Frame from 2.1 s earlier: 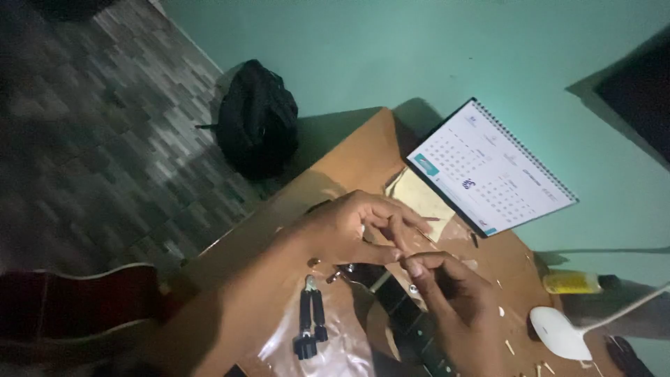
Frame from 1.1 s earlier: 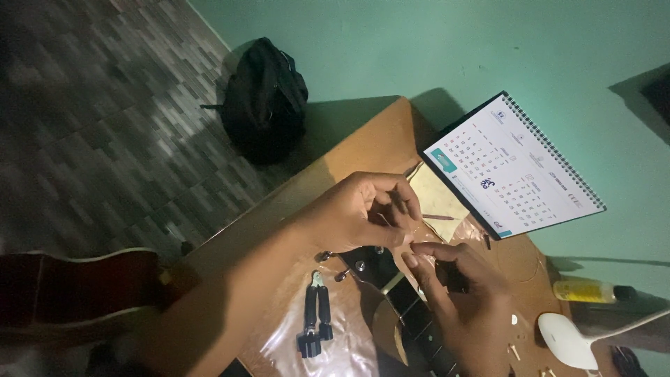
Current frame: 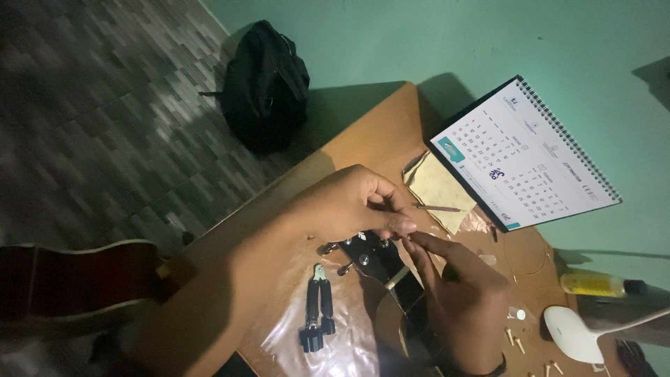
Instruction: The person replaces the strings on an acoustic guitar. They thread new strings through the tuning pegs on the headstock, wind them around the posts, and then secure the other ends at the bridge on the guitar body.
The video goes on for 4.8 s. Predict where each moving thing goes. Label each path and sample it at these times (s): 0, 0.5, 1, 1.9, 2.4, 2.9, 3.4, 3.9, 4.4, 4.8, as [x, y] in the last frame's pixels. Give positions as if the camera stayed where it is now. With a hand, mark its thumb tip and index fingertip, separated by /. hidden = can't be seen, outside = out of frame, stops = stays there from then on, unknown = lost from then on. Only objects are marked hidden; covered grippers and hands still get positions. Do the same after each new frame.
thin steel guitar string: [406, 235] [388, 236] stops
left hand: [416, 228]/[408, 228] [392, 233]/[385, 229] [385, 240]/[381, 237] [377, 236]/[378, 236] [382, 239]/[380, 236] [378, 235]/[378, 236] [374, 229]/[374, 234] stops
right hand: [411, 246]/[414, 238] [394, 249]/[392, 243] [393, 257]/[390, 248] [399, 260]/[395, 250] [391, 247]/[396, 248] [398, 261]/[397, 257] [397, 249]/[402, 247] [394, 261]/[399, 251] [408, 255]/[406, 252] [398, 257]/[402, 263]

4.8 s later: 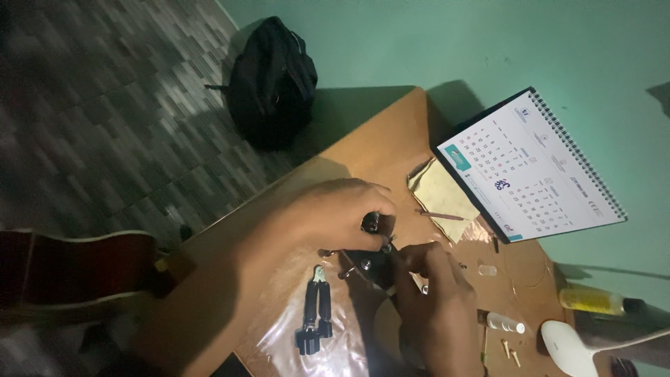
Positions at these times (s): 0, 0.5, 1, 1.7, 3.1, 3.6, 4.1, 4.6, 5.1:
right hand: [402, 262]/[407, 268] [403, 260]/[418, 256] [406, 270]/[406, 273] [393, 254]/[396, 258] [410, 270]/[397, 256] [401, 256]/[400, 256] [402, 254]/[399, 260] [397, 262]/[395, 264] [405, 263]/[404, 264]

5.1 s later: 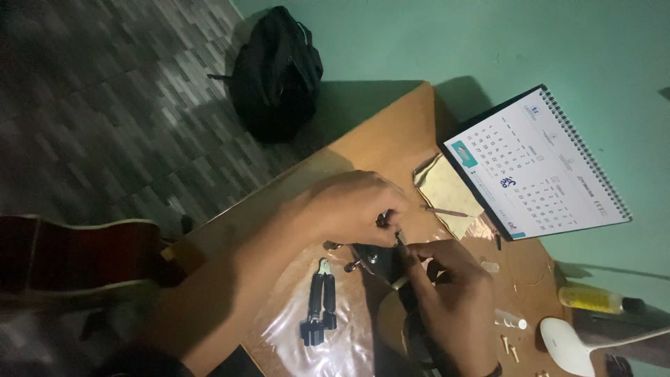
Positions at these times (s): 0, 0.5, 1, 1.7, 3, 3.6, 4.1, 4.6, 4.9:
left hand: [387, 230]/[376, 225] [380, 222]/[376, 221] [386, 224]/[393, 217] [387, 213]/[403, 216] [388, 217]/[380, 212] [396, 212]/[385, 217] [397, 214]/[387, 216] [399, 211]/[388, 215] [403, 212]/[391, 218]
right hand: [411, 256]/[410, 257] [403, 256]/[400, 253] [401, 260]/[401, 253] [413, 258]/[408, 253] [437, 282]/[440, 276] [403, 229]/[392, 243] [408, 248]/[392, 236] [400, 226]/[388, 231] [400, 237]/[394, 239]

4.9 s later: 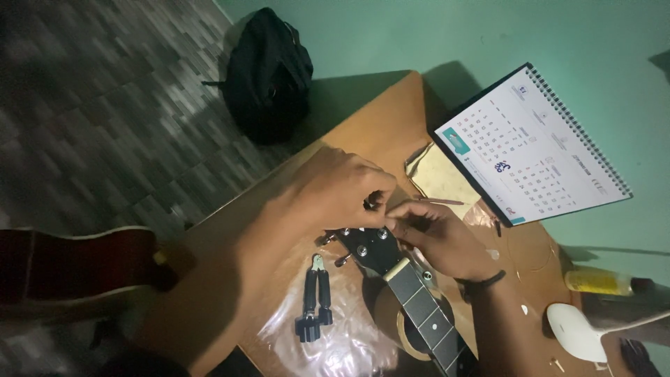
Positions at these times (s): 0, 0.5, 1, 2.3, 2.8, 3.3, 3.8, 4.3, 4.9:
right hand: [389, 226]/[382, 229] [400, 223]/[387, 224] [395, 234]/[394, 235] [398, 233]/[400, 243] [390, 235]/[395, 238] [388, 217]/[391, 228] [400, 215]/[396, 226] [394, 220]/[385, 228] [390, 224]/[380, 220]

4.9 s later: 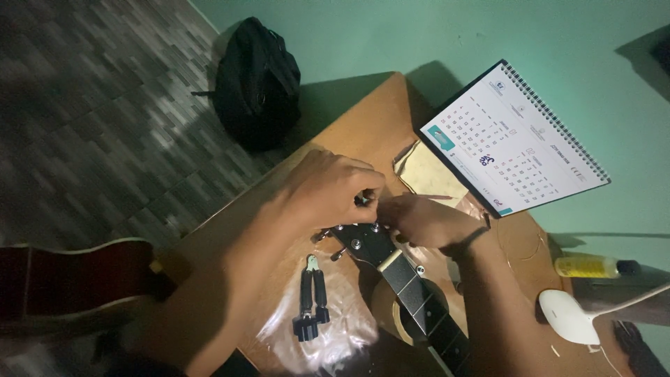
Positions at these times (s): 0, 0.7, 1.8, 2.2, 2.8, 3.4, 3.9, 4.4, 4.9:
right hand: [380, 220]/[371, 217] [383, 228]/[386, 231] [395, 218]/[398, 221] [378, 225]/[387, 231] [386, 232]/[398, 233] [379, 218]/[382, 233] [388, 219]/[378, 230] [388, 214]/[388, 223] [389, 237]/[389, 233]

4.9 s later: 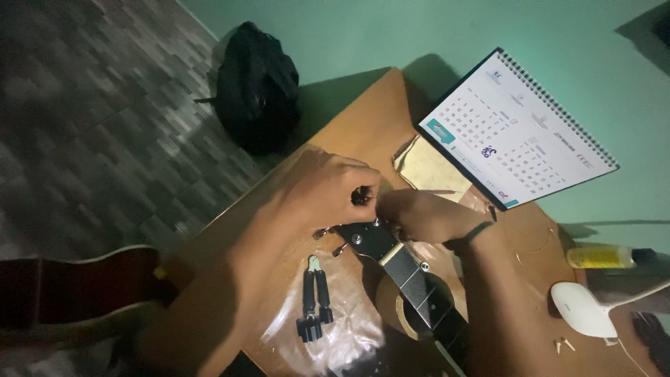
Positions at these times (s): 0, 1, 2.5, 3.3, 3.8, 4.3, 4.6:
thin steel guitar string: [376, 222] [379, 221] [426, 278] outside outside hidden hidden
left hand: [379, 195]/[365, 200] [384, 198]/[367, 201] [383, 210]/[378, 202] outside outside outside outside
right hand: [392, 235]/[393, 231] [403, 230]/[405, 237] [422, 300]/[427, 275] outside outside outside outside

